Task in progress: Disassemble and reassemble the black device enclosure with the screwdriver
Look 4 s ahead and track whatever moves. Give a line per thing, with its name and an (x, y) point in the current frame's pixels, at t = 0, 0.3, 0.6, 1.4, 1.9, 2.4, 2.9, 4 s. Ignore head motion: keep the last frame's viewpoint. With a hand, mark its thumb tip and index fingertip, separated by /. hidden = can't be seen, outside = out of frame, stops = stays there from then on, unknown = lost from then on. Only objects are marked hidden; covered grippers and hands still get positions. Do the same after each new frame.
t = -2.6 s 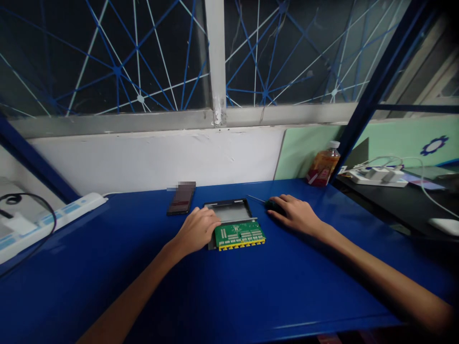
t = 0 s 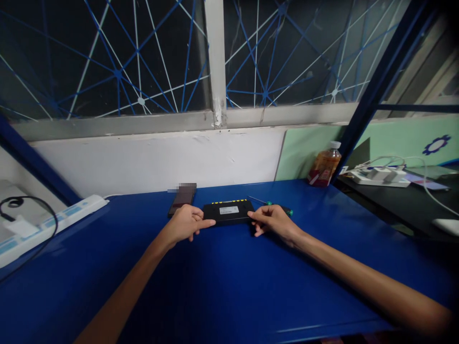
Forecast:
left hand: (215, 222)/(202, 229) (217, 225)/(202, 231) (218, 225)/(201, 232) (216, 225)/(199, 235) (217, 224)/(200, 235) (217, 224)/(200, 238) (218, 225)/(203, 230) (221, 233)/(216, 210)
right hand: (250, 213)/(257, 223) (249, 217)/(259, 224) (249, 221)/(262, 226) (250, 218)/(256, 227) (251, 218)/(258, 226) (252, 218)/(258, 227) (251, 214)/(255, 211) (250, 214)/(247, 205)

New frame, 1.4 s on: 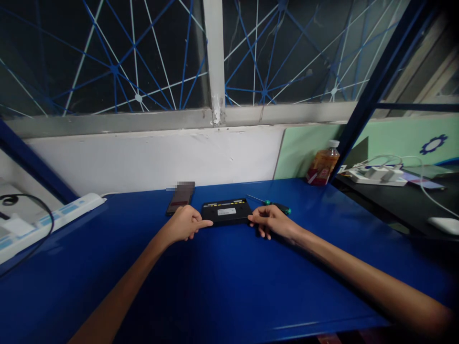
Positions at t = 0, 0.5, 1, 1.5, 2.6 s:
left hand: (213, 223)/(196, 233) (214, 223)/(198, 233) (215, 222)/(197, 236) (215, 223)/(200, 228) (219, 231)/(213, 209)
right hand: (247, 217)/(253, 225) (249, 216)/(255, 224) (249, 216)/(255, 225) (249, 212)/(253, 209) (248, 213)/(244, 203)

